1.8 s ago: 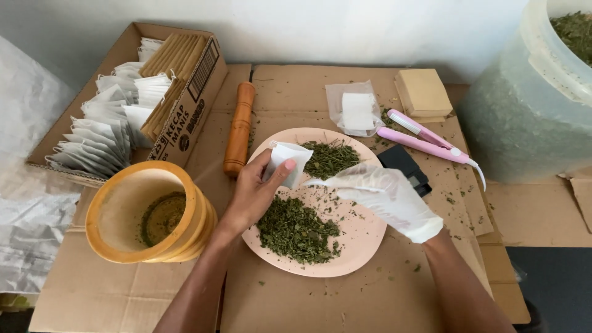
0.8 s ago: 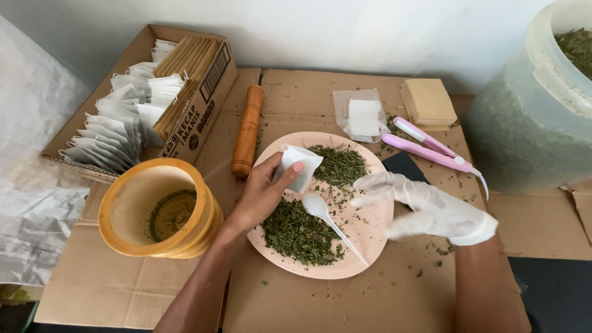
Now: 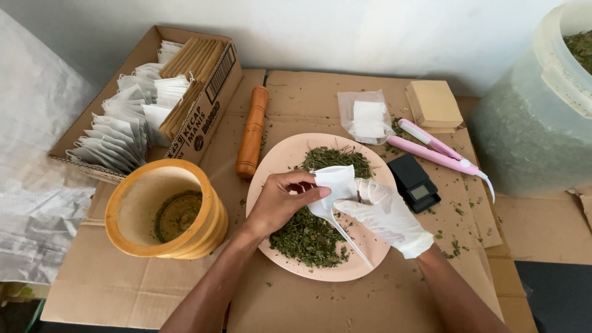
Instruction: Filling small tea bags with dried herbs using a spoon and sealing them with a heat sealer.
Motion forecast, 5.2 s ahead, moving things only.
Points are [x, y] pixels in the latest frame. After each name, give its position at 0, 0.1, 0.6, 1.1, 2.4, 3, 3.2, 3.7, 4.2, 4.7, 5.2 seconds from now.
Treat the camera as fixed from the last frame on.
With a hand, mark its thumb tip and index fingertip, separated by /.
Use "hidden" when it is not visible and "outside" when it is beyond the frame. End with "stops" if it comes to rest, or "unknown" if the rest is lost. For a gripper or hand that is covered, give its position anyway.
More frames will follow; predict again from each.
white drawstring tea bag: [335, 186] [337, 188] [340, 185] [337, 189] [330, 191] [330, 194] [342, 205] [346, 193] [341, 189] [332, 181] [347, 198]
left hand: [324, 193]/[324, 187] [329, 196]/[327, 189] [328, 195]/[329, 190] [332, 198]/[335, 195] [326, 195]/[324, 192] [325, 190]/[324, 196] [339, 211]/[335, 190] [335, 212]/[336, 185] [334, 202]/[337, 191] [327, 196]/[327, 187] [340, 219]/[346, 202]
right hand: [336, 212]/[330, 193] [334, 209]/[329, 190] [334, 208]/[330, 190] [334, 208]/[330, 193] [329, 208]/[329, 197] [339, 206]/[333, 194] [347, 194]/[343, 189] [348, 185]/[354, 158] [402, 168]/[404, 145] [424, 186]/[423, 174] [344, 189]/[347, 162]

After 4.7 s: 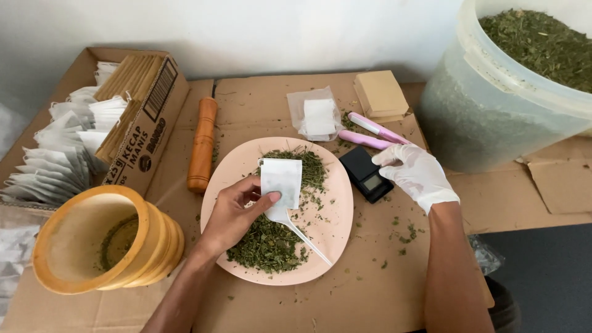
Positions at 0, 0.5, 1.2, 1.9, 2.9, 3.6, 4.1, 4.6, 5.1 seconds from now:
white drawstring tea bag: [281, 182] [297, 197] [360, 158] [364, 155] [337, 150] [102, 126] [96, 125] [97, 141] [121, 154]
left hand: [278, 198]/[279, 189] [293, 218]/[298, 200] [322, 185]/[327, 169] [347, 185]/[350, 169] [334, 170]/[314, 130] [88, 114]/[89, 109] [117, 167]/[62, 126] [94, 158]/[53, 131] [108, 165]/[57, 129]
right hand: [379, 173]/[377, 162] [294, 189]/[294, 161] [374, 132]/[394, 110] [374, 139]/[390, 141] [339, 139]/[337, 119] [112, 117]/[112, 103] [105, 122]/[104, 121] [90, 140]/[94, 129] [121, 145]/[123, 140]

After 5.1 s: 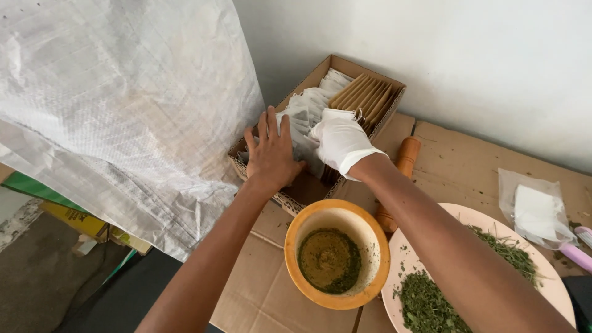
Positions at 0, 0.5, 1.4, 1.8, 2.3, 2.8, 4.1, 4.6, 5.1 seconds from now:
white drawstring tea bag: hidden hidden hidden hidden hidden hidden [576, 222] [514, 253] [501, 247]
clear plastic packet of empty tea bags: [535, 210] [535, 210] [535, 210] [535, 210] [535, 210] [513, 195] [550, 197] outside outside
left hand: [303, 163]/[286, 118] [302, 168]/[284, 119] [305, 164]/[285, 121] [321, 150]/[293, 115] [464, 147]/[464, 137] [497, 211]/[504, 204] [582, 253]/[546, 189] [497, 251]/[493, 235] [484, 273]/[508, 273]
right hand: [321, 150]/[321, 146] [316, 149]/[319, 145] [305, 138]/[308, 138] [364, 158]/[368, 143] [543, 239]/[544, 228] [506, 234]/[508, 223] outside [519, 278]/[530, 271] [480, 278]/[501, 268]

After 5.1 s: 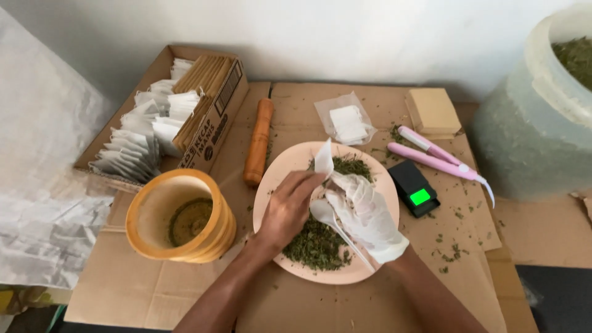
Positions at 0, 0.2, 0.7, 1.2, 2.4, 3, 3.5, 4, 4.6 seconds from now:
white drawstring tea bag: [324, 160] [318, 168] [327, 171] [326, 171] [315, 175] [328, 182] [316, 180] stops
left hand: [314, 185]/[325, 177] [315, 193]/[325, 186] [317, 194]/[327, 188] [317, 198]/[330, 191] [323, 195]/[328, 187] [318, 191]/[318, 184] [316, 188]/[317, 182] stops
right hand: [326, 192]/[333, 177] [329, 200]/[330, 189] [328, 196]/[333, 190] [327, 196]/[335, 188] [327, 193]/[330, 188] [326, 198]/[325, 197] [330, 204]/[323, 189] [319, 204]/[318, 190] [317, 209]/[314, 192]

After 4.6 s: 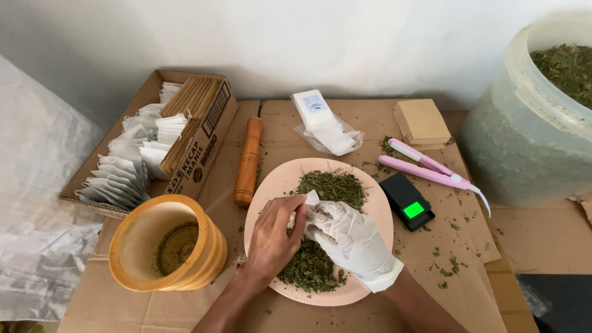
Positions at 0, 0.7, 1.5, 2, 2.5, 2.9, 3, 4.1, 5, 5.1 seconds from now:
white plastic spoon: [312, 234] [312, 234] [312, 234] [312, 234] [312, 234] [312, 234] [312, 234] [334, 232] [330, 216] [332, 216]
white drawstring tea bag: [311, 200] [309, 197] [317, 206] [315, 214] [320, 220] [317, 217] [309, 209] [292, 201] stops
left hand: [305, 209]/[304, 199] [308, 214]/[310, 203] [312, 214]/[320, 189] [314, 212]/[319, 203] [318, 217]/[327, 208] [314, 214]/[325, 207] [304, 203]/[315, 198] [291, 198]/[297, 185] stops
right hand: [310, 226]/[306, 209] [311, 225]/[310, 210] [325, 213]/[327, 210] [315, 221]/[319, 214] [318, 225]/[315, 222] [313, 232]/[310, 219] [316, 226]/[311, 208] [334, 235]/[327, 234] [332, 219]/[328, 206] [343, 197]/[342, 217]

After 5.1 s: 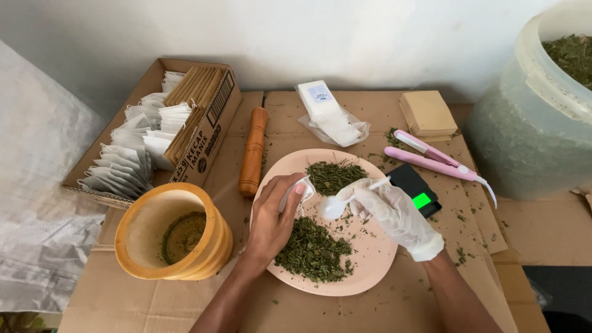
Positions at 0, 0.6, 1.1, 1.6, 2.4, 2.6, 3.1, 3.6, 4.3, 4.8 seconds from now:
white plastic spoon: [350, 199] [339, 205] [373, 182] [355, 195] [352, 193] [356, 190] [354, 195] [349, 203] [352, 201] [354, 194]
white drawstring tea bag: [300, 191] [308, 194] [312, 196] [315, 215] [308, 211] [309, 208] [319, 208] [322, 207] [319, 205] [305, 196]
left hand: [300, 187]/[305, 175] [306, 191]/[312, 180] [307, 194]/[312, 185] [319, 205]/[326, 195] [312, 197]/[319, 193] [314, 201]/[322, 188] [330, 220]/[329, 187] [333, 225]/[328, 188] [330, 221]/[322, 186] [317, 206]/[309, 180]
right hand: [350, 188]/[348, 209] [348, 196]/[334, 205] [391, 170]/[370, 176] [366, 187]/[347, 190] [369, 186]/[349, 187] [376, 181]/[356, 185] [363, 195]/[350, 188] [350, 209]/[345, 198] [360, 203]/[351, 193] [364, 178]/[353, 181]

